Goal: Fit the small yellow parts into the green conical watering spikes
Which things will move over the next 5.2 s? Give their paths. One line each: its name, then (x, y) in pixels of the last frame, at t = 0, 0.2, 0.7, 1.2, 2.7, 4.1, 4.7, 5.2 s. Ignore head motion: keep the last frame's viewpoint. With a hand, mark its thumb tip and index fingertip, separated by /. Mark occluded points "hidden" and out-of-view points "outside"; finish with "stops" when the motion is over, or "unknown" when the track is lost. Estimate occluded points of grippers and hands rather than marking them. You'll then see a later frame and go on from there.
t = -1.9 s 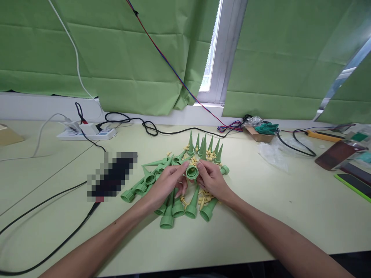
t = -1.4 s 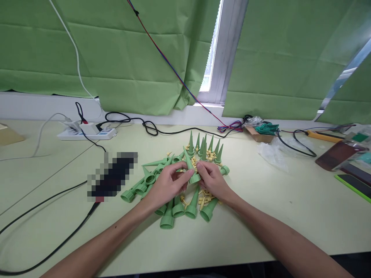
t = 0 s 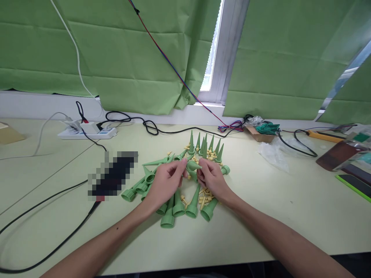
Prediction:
green conical watering spike: (193, 166) (193, 172) (194, 175) (194, 168) (195, 170) (190, 170) (188, 172) (187, 173)
left hand: (187, 162)/(185, 178) (192, 165)/(185, 186) (195, 171)/(184, 186) (197, 176)/(194, 176) (197, 173)/(195, 180) (193, 167)/(186, 177) (191, 166)/(187, 178) (191, 164)/(185, 179)
right hand: (200, 158)/(204, 174) (198, 162)/(202, 177) (198, 161)/(203, 178) (200, 159)/(207, 178) (199, 162)/(203, 179) (194, 165)/(204, 178) (192, 170)/(205, 179) (191, 173)/(204, 182)

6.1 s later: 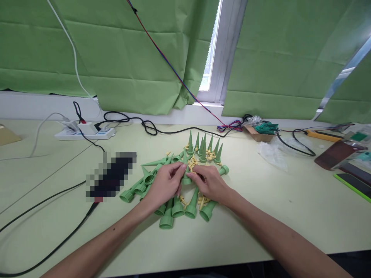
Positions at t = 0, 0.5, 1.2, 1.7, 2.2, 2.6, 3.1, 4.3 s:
left hand: (189, 164)/(184, 179) (187, 165)/(186, 170) (187, 174)/(189, 165) (184, 176)/(189, 170) (184, 172)/(187, 171) stops
right hand: (190, 174)/(202, 182) (188, 173)/(197, 181) (193, 173)/(192, 171) (199, 171)/(194, 169) (194, 170)/(190, 167) (192, 174)/(184, 172) (192, 177)/(187, 182) (193, 175)/(192, 181)

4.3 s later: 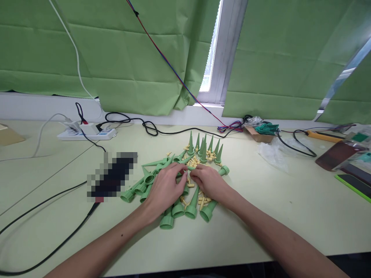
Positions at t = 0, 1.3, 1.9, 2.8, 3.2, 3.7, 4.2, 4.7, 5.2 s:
small yellow plastic part: hidden hidden (188, 172) (187, 171) (188, 170) (188, 169) (191, 166) stops
right hand: (194, 176)/(192, 181) (192, 179)/(189, 181) (192, 174)/(190, 175) (190, 174)/(189, 172) (191, 171)/(190, 172) (192, 170)/(190, 171) (194, 169)/(191, 168) stops

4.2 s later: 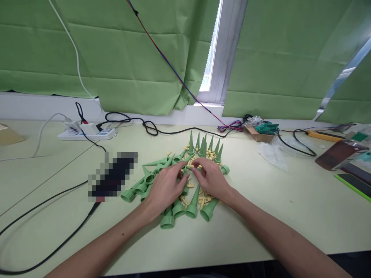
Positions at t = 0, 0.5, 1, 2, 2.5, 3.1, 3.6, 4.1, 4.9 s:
green conical watering spike: (183, 171) (182, 172) (179, 171) (179, 171) (177, 169) (177, 165) (176, 165) (178, 167) (180, 167)
left hand: (187, 175)/(189, 164) (187, 178)/(189, 167) (186, 173)/(186, 166) (179, 161)/(182, 160) (179, 159)/(182, 158) (182, 160)/(181, 158) (180, 160)/(182, 159) (184, 164)/(185, 162) (188, 169)/(188, 159)

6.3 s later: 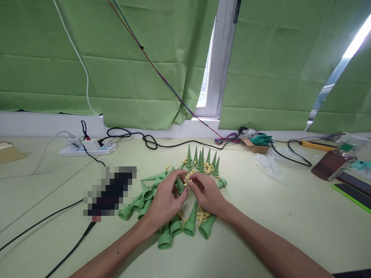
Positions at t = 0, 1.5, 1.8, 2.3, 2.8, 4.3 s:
right hand: (190, 182)/(188, 185) (191, 178)/(193, 186) (191, 182)/(188, 186) (190, 179)/(198, 191) (191, 182)/(187, 182) (190, 181)/(192, 191)

